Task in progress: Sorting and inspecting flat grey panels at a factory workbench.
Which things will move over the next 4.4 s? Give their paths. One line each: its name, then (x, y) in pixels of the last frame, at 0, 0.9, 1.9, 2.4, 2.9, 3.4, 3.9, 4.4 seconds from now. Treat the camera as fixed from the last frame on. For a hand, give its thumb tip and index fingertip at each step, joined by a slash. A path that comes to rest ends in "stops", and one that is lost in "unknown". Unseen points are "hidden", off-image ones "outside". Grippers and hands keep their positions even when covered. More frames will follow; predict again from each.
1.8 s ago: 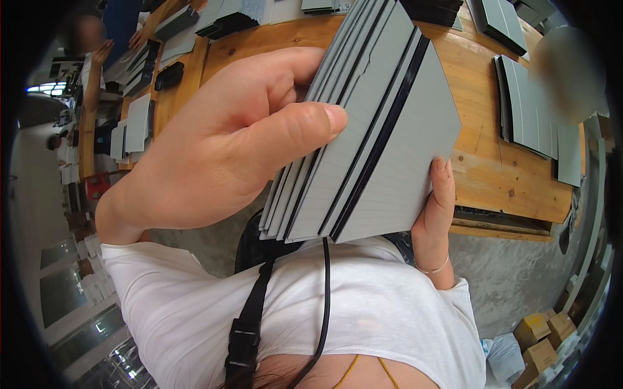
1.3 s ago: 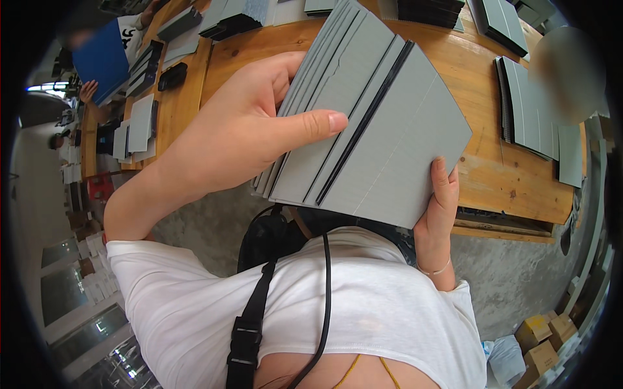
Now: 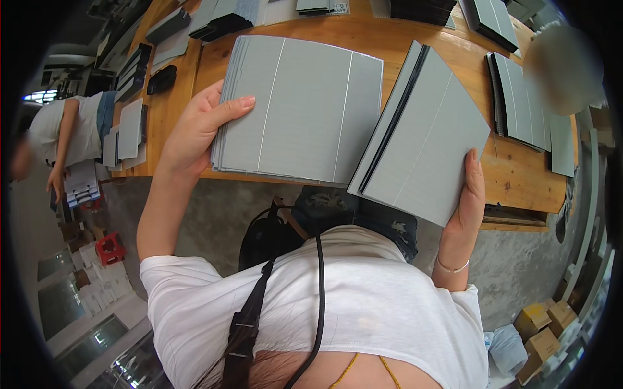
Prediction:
stack of grey panels: (425, 136) (427, 140) (434, 140) (436, 141) (449, 132) (421, 139) (419, 132) (420, 152)
thin bunch of grey panels: hidden hidden (296, 128) (283, 150) (227, 126) (196, 112) (215, 116) (215, 116)
left hand: (253, 99)/(260, 84) (264, 104)/(263, 92) (312, 189)/(330, 141) (294, 188)/(306, 184) (207, 151)/(210, 138) (189, 140)/(193, 128) (266, 184)/(252, 135) (322, 105)/(383, 120)
right hand: (475, 154)/(460, 138) (473, 157)/(458, 141) (479, 157)/(463, 141) (477, 158)/(462, 142) (486, 155)/(470, 138) (466, 152)/(450, 135) (470, 155)/(452, 133) (477, 173)/(460, 154)

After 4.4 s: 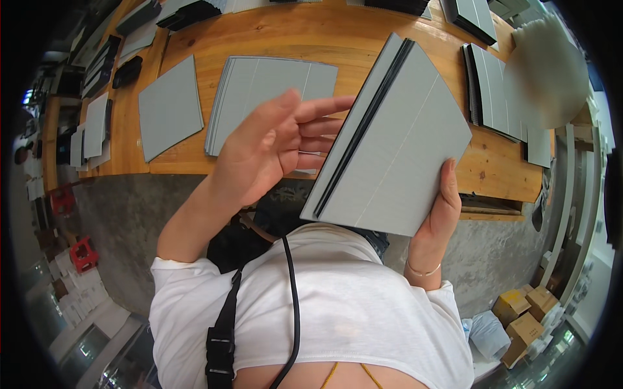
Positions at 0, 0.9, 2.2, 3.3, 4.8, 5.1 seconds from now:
stack of grey panels: (391, 141) (392, 175) (392, 179) (384, 173) (375, 152) (378, 147)
notched grey panels: hidden hidden hidden hidden (323, 100) (333, 84)
left hand: (284, 86)/(352, 105) (339, 184)/(356, 175) (369, 207)/(374, 165) (400, 178)/(382, 141) (365, 132)/(355, 40) (367, 128)/(353, 30)
right hand: (452, 162)/(434, 143) (446, 184)/(444, 158) (442, 187)/(429, 167) (438, 183)/(426, 164) (424, 189)/(413, 167) (429, 190)/(412, 164)

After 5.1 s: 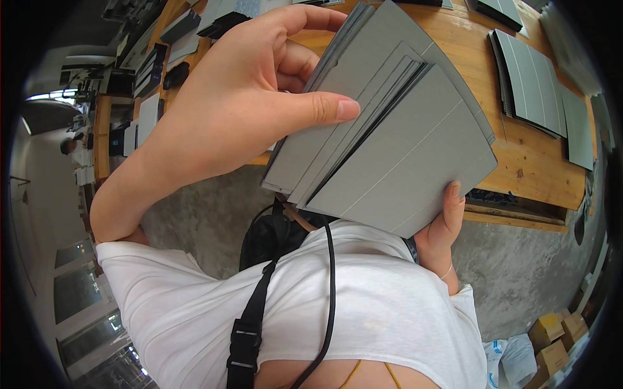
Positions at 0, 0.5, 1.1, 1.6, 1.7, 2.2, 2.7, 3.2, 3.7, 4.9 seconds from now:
stack of grey panels: (394, 136) (397, 134) (392, 133) (417, 140) (427, 146) (463, 165) (465, 185) (464, 181) (460, 185) (465, 187)
notched grey panels: (346, 78) (366, 63) (370, 64) (377, 101) (395, 96) (455, 108) (463, 127) (461, 125) hidden (464, 128)
small grey scrap: hidden hidden (327, 81) (371, 59) (379, 56) (410, 44) stops
left hand: (357, 110)/(344, 26) (355, 106)/(349, 27) (349, 107)/(348, 35) (373, 53)/(364, 40) (389, 43)/(382, 38) (437, 109)/(420, 93) (433, 126)/(424, 117) (427, 121)/(427, 110) unknown
right hand: (458, 186)/(443, 158) (451, 180)/(441, 154) (449, 180)/(438, 158) (475, 192)/(461, 165) (482, 195)/(469, 169) (499, 211)/(489, 195) (496, 225)/(485, 211) (497, 224)/(490, 210) (492, 228)/(490, 218) (490, 231)/(486, 222)

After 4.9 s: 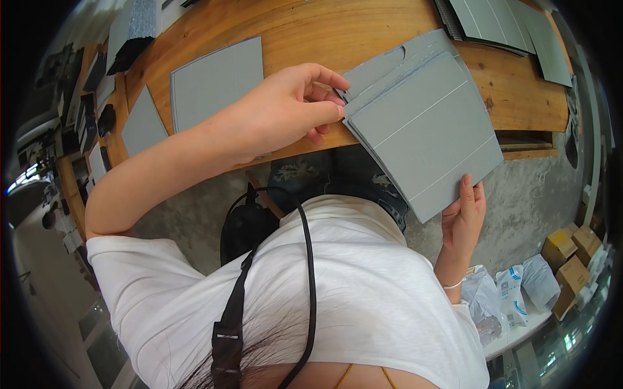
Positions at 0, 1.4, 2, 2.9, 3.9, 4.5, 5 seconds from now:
stack of grey panels: (424, 134) (451, 140) (518, 153) (512, 137) (502, 125) (456, 152) (435, 134)
notched grey panels: (394, 66) (394, 66) (405, 110) (256, 78) (145, 137) (138, 129) (138, 129)
small stack of grey panels: hidden hidden (428, 116) (428, 116) (428, 116) (428, 116) (392, 73)
left hand: (343, 112)/(343, 93) (383, 200)/(408, 131) (373, 161)/(402, 163) (181, 113)/(184, 72) (145, 181)/(147, 161) (320, 218)/(339, 190) (398, 155)/(407, 157)
right hand: (469, 175)/(463, 164) (489, 189)/(484, 168) (527, 206)/(523, 194) (497, 208)/(522, 188) (505, 198)/(515, 178) (483, 199)/(488, 181) (468, 180)/(469, 164)

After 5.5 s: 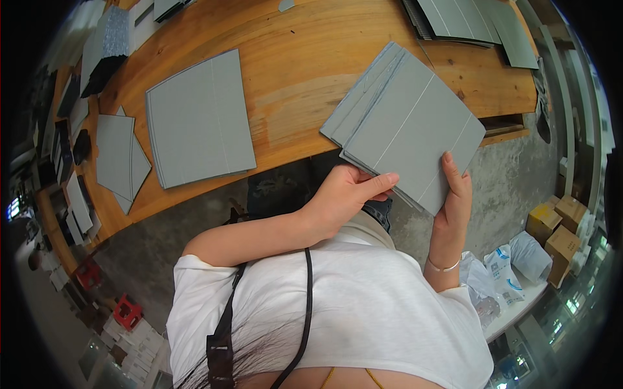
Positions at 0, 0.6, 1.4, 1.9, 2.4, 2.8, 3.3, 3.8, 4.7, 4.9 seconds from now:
stack of grey panels: (411, 131) (537, 164) (535, 132) (390, 49) (391, 77) (385, 76) (382, 74) (388, 78) (374, 51) (321, 63)
left hand: (394, 175)/(397, 176) (404, 212)/(417, 191) (402, 189)/(418, 161) (342, 92)/(309, 48) (335, 104)/(307, 72) (351, 101)/(303, 65) (348, 110)/(293, 56) (360, 115)/(318, 41) (173, 135)/(156, 120) (161, 138)/(151, 121)
right hand: (449, 153)/(439, 146) (556, 202)/(555, 194) (565, 171)/(562, 160) (455, 82)/(449, 76) (434, 109)/(436, 90) (425, 118)/(431, 78) (430, 128)/(459, 68) (417, 102)/(438, 79) (422, 44)/(405, 39) (360, 42)/(352, 46)

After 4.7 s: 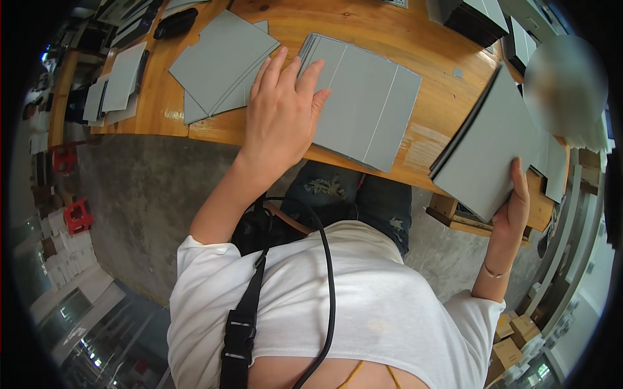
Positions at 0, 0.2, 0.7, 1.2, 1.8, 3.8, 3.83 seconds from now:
stack of grey panels: (487, 144) (454, 129) (406, 117) (389, 112) (385, 111) (337, 156) (337, 156)
left hand: (326, 91)/(317, 64) (312, 83)/(310, 60) (321, 103)/(328, 71) (301, 174)/(318, 170) (346, 200)/(360, 174) (324, 182)/(322, 163) (323, 182)/(320, 161)
right hand: (518, 161)/(506, 149) (490, 137)/(477, 132) (443, 104)/(433, 110) (419, 91)/(421, 89) (421, 88)/(443, 94) (372, 129)/(404, 114) (374, 128)/(402, 112)

